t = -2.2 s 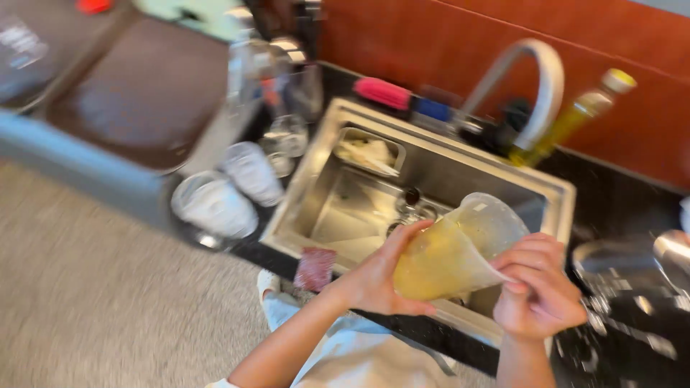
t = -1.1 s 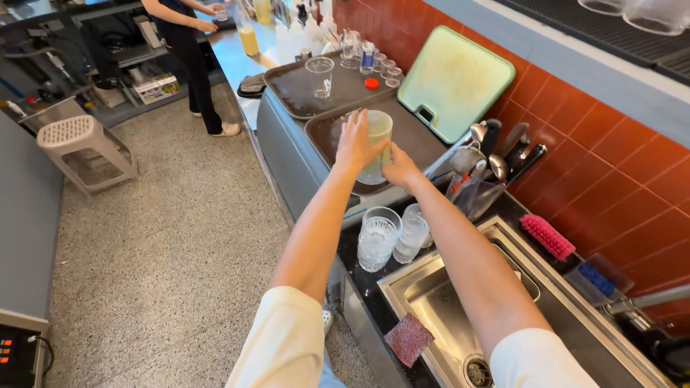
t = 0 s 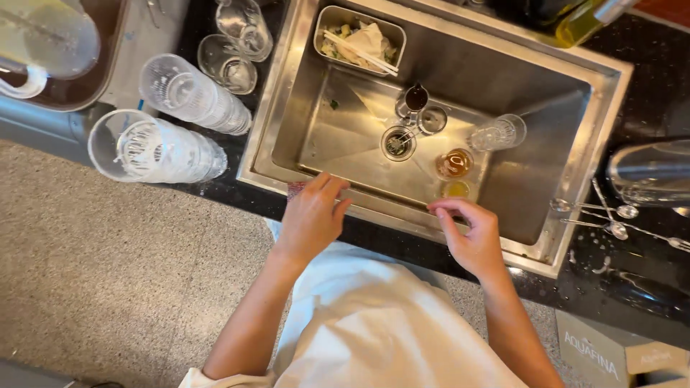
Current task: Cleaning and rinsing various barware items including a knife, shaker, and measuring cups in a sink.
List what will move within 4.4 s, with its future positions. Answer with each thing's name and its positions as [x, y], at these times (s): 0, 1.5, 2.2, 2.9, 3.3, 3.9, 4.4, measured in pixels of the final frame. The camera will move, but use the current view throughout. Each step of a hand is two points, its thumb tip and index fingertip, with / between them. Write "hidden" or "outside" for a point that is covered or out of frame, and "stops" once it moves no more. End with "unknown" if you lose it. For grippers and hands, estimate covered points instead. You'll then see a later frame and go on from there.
purple scouring pad: [299, 191] [483, 255] [485, 257] [553, 279] [585, 255] [507, 186] [447, 157]
steel cocktail shaker strainer top: hidden outside outside outside outside [539, 192] [474, 163]
left hand: [350, 200]/[346, 187] [506, 265]/[520, 250] [516, 267]/[526, 258] [587, 286]/[594, 278] [619, 259]/[635, 245] [516, 191]/[527, 161] [443, 149]/[434, 147]
right hand: [439, 211]/[433, 205] [561, 268]/[558, 262] outside [645, 298]/outside outside [532, 181]/[520, 166] [466, 163]/[469, 143]

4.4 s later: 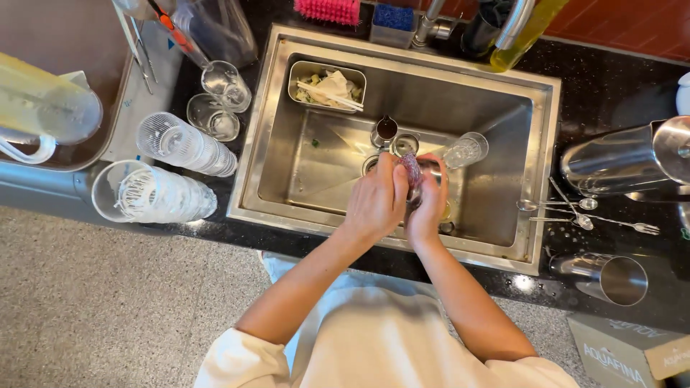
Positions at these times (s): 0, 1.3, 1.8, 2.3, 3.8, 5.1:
purple scouring pad: [412, 176] [418, 189] [406, 178] [406, 176] hidden [437, 172]
steel cocktail shaker strainer top: [428, 176] [432, 183] [429, 178] [437, 183] [414, 180] [439, 192]
left hand: [401, 168]/[396, 168] [407, 203]/[415, 185] [413, 203]/[407, 189] [404, 198]/[415, 186] [417, 189]/[404, 148] [421, 183]/[430, 151]
right hand: [424, 177]/[425, 160] [444, 160]/[420, 178] [447, 161]/[430, 169] [455, 178]/[440, 160] [438, 172]/[416, 165] [459, 160]/[448, 158]

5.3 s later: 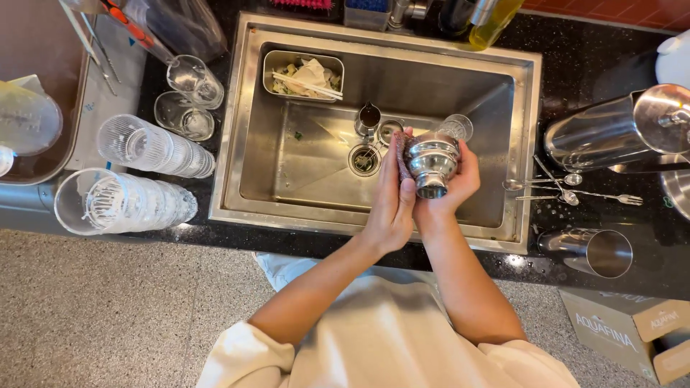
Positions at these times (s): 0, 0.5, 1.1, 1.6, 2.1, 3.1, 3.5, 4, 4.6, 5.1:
purple scouring pad: [402, 156] [435, 181] [422, 143] [424, 161] [388, 142] [416, 184] [429, 203] [420, 191] [406, 186] [395, 182]
steel cocktail shaker strainer top: [431, 164] [433, 188] [419, 184] [431, 191] [405, 189] [402, 177] [421, 181] [412, 188] [412, 185] [396, 182]
left hand: [412, 178]/[398, 134] [420, 188]/[445, 168] [411, 156]/[423, 139] [416, 175]/[425, 160] [371, 139]/[388, 142] [388, 199]/[388, 190] [412, 219]/[418, 204] [411, 208]/[416, 193] [416, 188]/[417, 187] [381, 203]/[391, 201]
right hand: [464, 148]/[447, 142] [481, 154]/[416, 160] [429, 175]/[414, 161] [425, 169]/[435, 170] [409, 178]/[416, 179] [416, 182]/[415, 163] [441, 165]/[423, 167] [429, 170]/[415, 173] [434, 176]/[416, 166] [405, 155]/[401, 166]

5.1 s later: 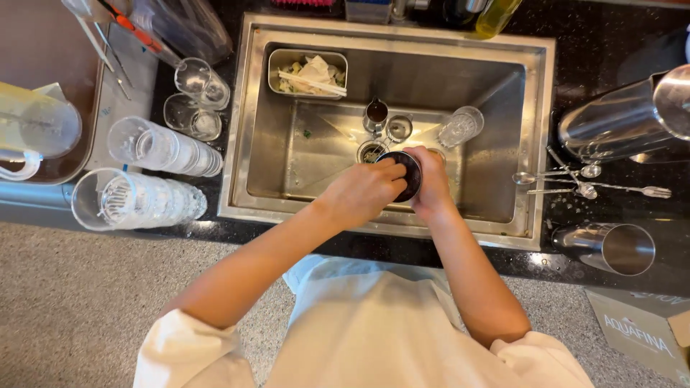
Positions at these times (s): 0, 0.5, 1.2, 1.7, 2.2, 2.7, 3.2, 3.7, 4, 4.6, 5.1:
purple scouring pad: [398, 175] [409, 185] [424, 187] [424, 183] [397, 177] [403, 151] [333, 234] [342, 230] [347, 236] stops
steel cocktail shaker strainer top: [400, 176] [411, 166] [424, 178] [421, 173] [418, 160] [411, 159] [352, 210] [386, 181] [432, 122] [448, 107] [434, 112]
left hand: [384, 197]/[394, 194] [386, 190]/[402, 184] [395, 204]/[414, 197] [391, 202]/[414, 192] [407, 185]/[410, 182] [404, 143]/[409, 145] [323, 240]/[326, 219] [356, 256]/[336, 226] [422, 79]/[411, 73] [440, 34]/[446, 28] [430, 84]/[436, 94]
right hand: [410, 147]/[405, 158] [429, 145]/[409, 148] [467, 142]/[421, 152] [454, 153]/[425, 149] [439, 142]/[419, 137] [431, 147]/[423, 134] [357, 178]/[354, 195] [396, 155]/[384, 173] [463, 99]/[434, 105] [477, 86]/[435, 100] [456, 85]/[432, 101]

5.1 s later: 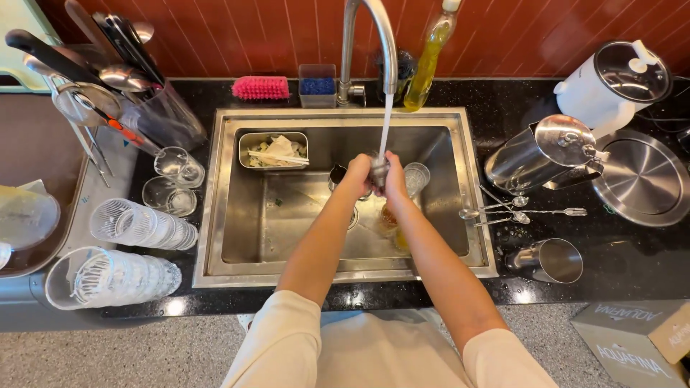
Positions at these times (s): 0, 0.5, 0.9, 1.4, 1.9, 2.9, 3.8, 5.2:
steel cocktail shaker strainer top: [378, 172] [385, 170] [371, 179] [385, 168] [389, 169] [382, 174] [377, 190] [369, 175]
left hand: [371, 151]/[379, 158] [380, 156]/[376, 155] [367, 165]/[369, 161] [387, 170]/[390, 170] [377, 166]/[382, 155] [381, 159]/[378, 156] [387, 181]/[378, 171] [363, 157]/[356, 164]
right hand: [390, 149]/[375, 164] [383, 168]/[378, 165] [382, 171]/[367, 184] [396, 164]/[397, 159] [380, 169]/[370, 175] [394, 159]/[378, 163] [386, 178]/[368, 182] [377, 159]/[373, 167]

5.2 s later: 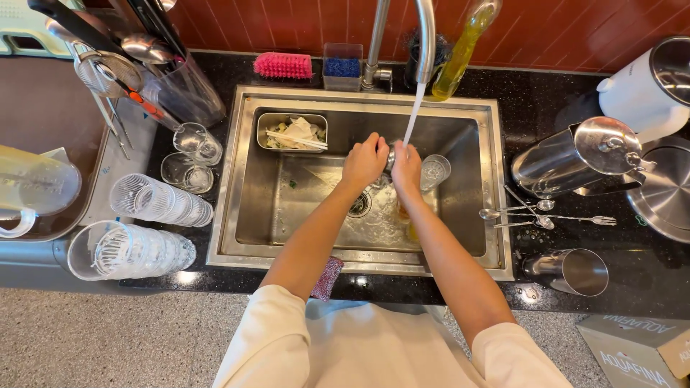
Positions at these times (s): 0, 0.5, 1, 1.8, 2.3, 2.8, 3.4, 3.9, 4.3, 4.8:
steel cocktail shaker strainer top: [389, 160] [393, 182] [416, 163] [420, 175] [344, 174] [343, 185] [90, 239] outside outside outside
left hand: [385, 140]/[377, 147] [390, 140]/[385, 151] [390, 81]/[394, 78] [390, 68]/[401, 74] [337, 172]/[332, 160] [339, 186]/[329, 170] [126, 257]/[21, 244] outside outside outside
right hand: [399, 143]/[393, 151] [399, 162]/[386, 179] [424, 145]/[394, 158] [435, 158]/[404, 166] [360, 160]/[350, 156] [354, 193]/[353, 162] [136, 256]/[83, 186] outside outside outside

